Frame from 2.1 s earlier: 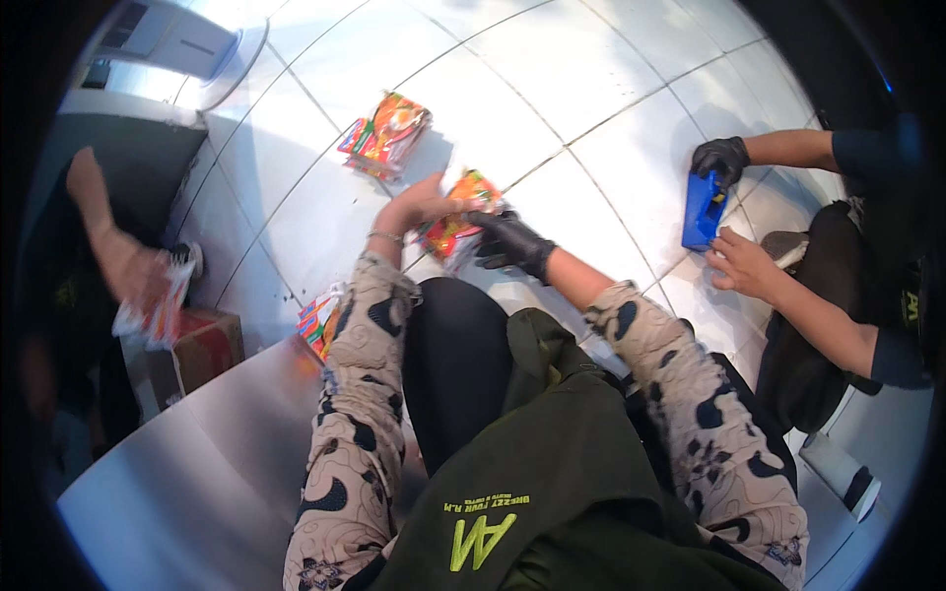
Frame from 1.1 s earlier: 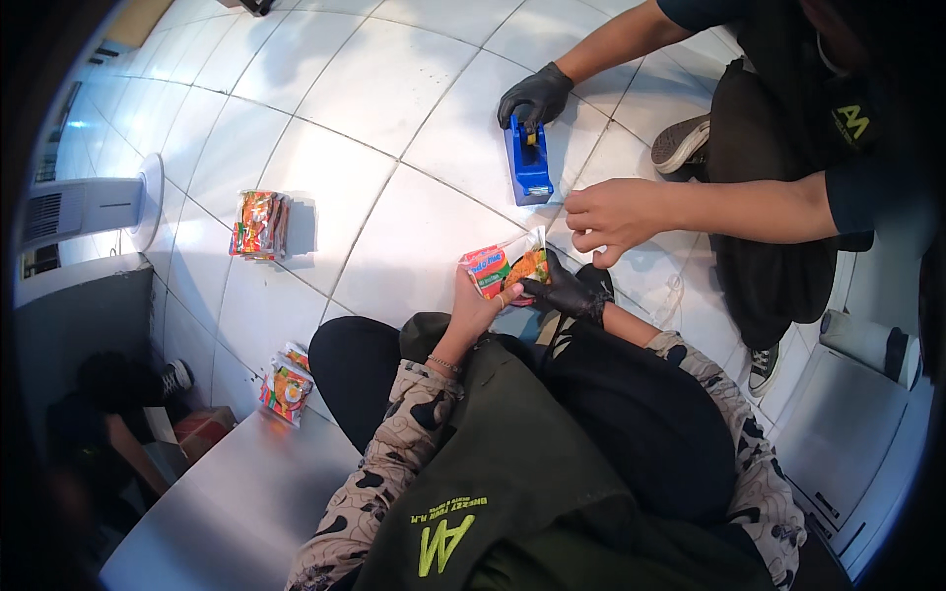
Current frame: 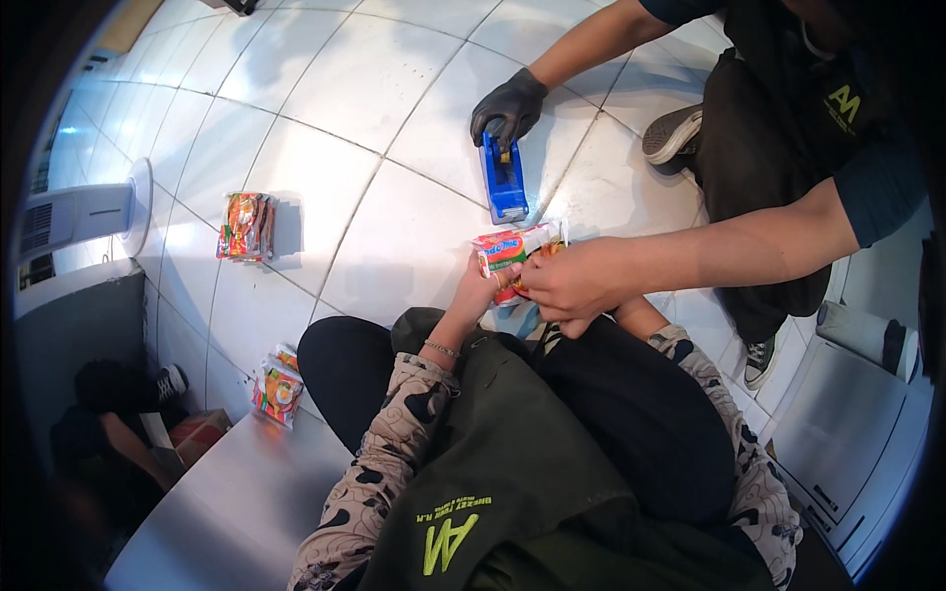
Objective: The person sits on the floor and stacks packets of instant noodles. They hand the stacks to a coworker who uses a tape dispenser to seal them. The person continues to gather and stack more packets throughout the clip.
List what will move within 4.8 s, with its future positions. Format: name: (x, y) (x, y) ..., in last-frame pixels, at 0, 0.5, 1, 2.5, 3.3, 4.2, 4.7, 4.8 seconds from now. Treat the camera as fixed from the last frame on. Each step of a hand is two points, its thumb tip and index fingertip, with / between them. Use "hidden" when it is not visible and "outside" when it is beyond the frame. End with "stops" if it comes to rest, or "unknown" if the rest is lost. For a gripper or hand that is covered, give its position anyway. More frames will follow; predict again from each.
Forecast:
stack of instant noodle packets: (516, 256) (525, 269) (523, 267) (518, 288) (523, 280) (522, 286) (525, 292) (527, 295)
left hand: (519, 267)/(501, 245) (512, 270)/(499, 250) (515, 283)/(506, 242) (510, 319)/(495, 254) (505, 275)/(504, 255) (510, 286)/(497, 258) (519, 303)/(500, 255) (521, 309)/(498, 254)
right hand: (568, 313)/(557, 290) (550, 287)/(544, 287) (546, 298)/(527, 264) (554, 263)/(535, 263) (548, 264)/(541, 251) (551, 260)/(546, 250) (550, 275)/(537, 265) (548, 284)/(533, 270)

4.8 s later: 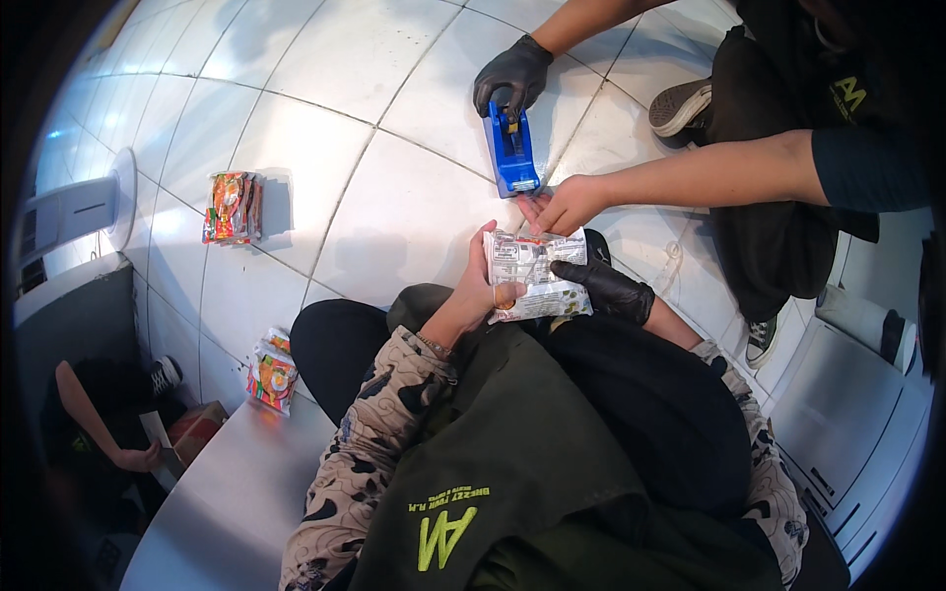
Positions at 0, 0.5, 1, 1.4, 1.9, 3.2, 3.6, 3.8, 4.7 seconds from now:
stack of instant noodle packets: (537, 275) (535, 262) (532, 257) (526, 266) (534, 281) (165, 366) (113, 453) hidden hidden
stack of instant noodle packets: (270, 371) (270, 371) (270, 371) (270, 371) (270, 371) (270, 371) (270, 371) (271, 362) (421, 222)
left hand: (524, 286)/(499, 228) (529, 306)/(514, 226) (515, 294)/(498, 221) (512, 299)/(499, 228) (519, 314)/(502, 229) (164, 399)/(164, 363) (272, 392)/(265, 402) (278, 373)/(267, 386) (423, 226)/(383, 208)
right hand: (553, 260)/(536, 245) (546, 286)/(563, 220) (525, 288)/(530, 224) (513, 278)/(515, 224) (547, 305)/(559, 231) (519, 261)/(508, 218) (512, 259)/(503, 219) (516, 261)/(505, 226) (470, 259)/(483, 201)

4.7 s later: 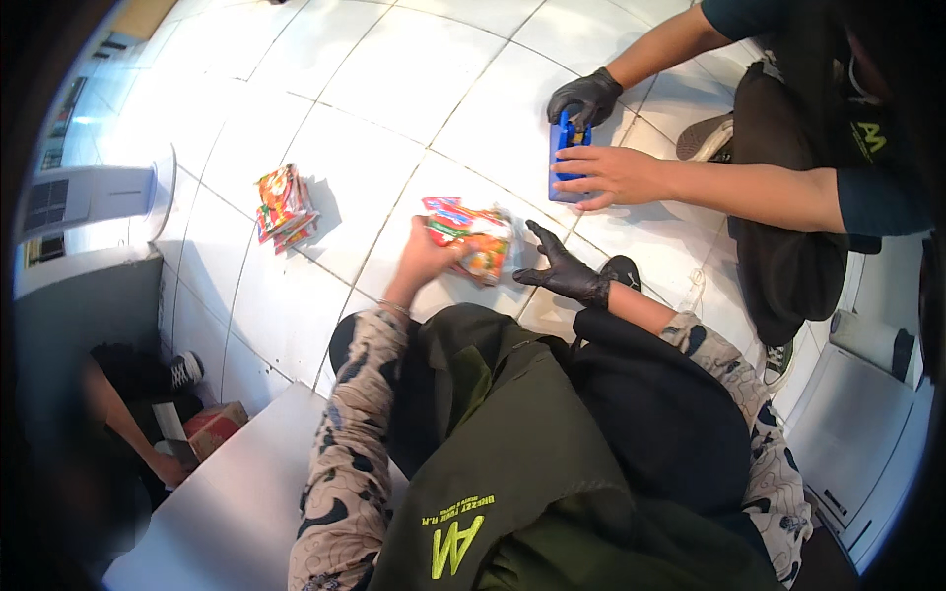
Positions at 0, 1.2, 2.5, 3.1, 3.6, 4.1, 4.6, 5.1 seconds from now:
stack of instant noodle packets: (469, 239) (541, 253) (576, 244) (576, 245) (585, 251) (587, 265) (596, 280) (589, 264)
left hand: (469, 244)/(430, 225) (536, 252)/(510, 217) (563, 247)/(558, 234) (567, 246)/(551, 223) (579, 280)/(560, 216) (568, 305)/(567, 236) (571, 313)/(590, 255) (568, 290)/(561, 235)
right hand: (514, 276)/(527, 224) (558, 258)/(564, 248) (615, 300)/(605, 310) (619, 301)/(614, 292) (611, 264)/(597, 229) (615, 287)/(610, 228) (618, 247)/(592, 244) (621, 254)/(606, 229)

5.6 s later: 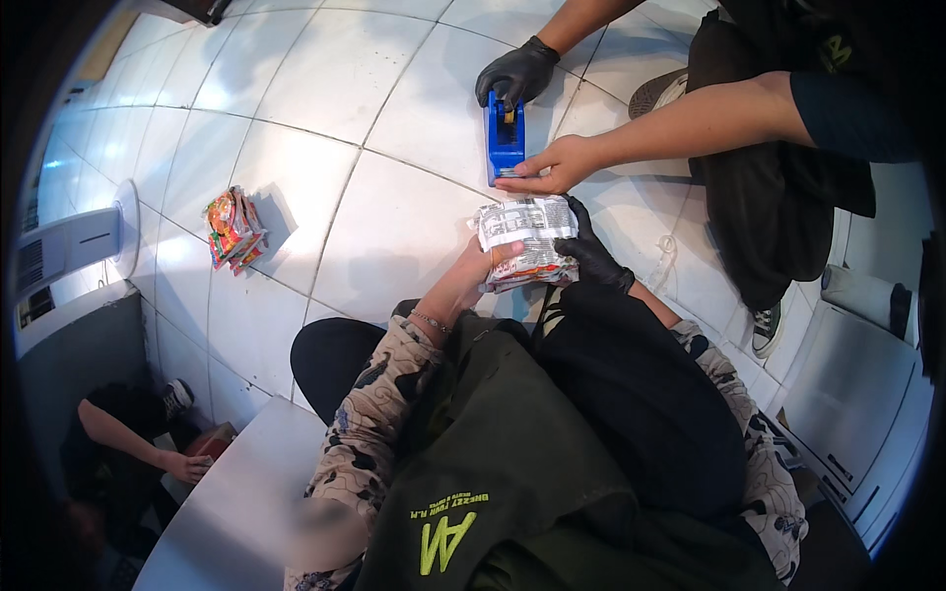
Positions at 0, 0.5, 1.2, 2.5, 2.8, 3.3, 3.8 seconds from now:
stack of instant noodle packets: (528, 242) (516, 255) (513, 258) (201, 349) (218, 363) (175, 358) (175, 358)
stack of instant noodle packets: (235, 229) (235, 229) (235, 229) (235, 229) (235, 229) (234, 228) (345, 214)
left hand: (513, 251)/(517, 221) (516, 296)/(480, 220) (512, 298)/(481, 220) (223, 350)/(238, 323) (226, 360)/(239, 355) (229, 236)/(234, 258) (336, 222)/(323, 200)
right hand: (555, 243)/(556, 199) (542, 280)/(537, 227) (531, 227)/(510, 220) (502, 279)/(498, 208) (517, 268)/(511, 216) (509, 265)/(504, 226) (481, 275)/(474, 226)

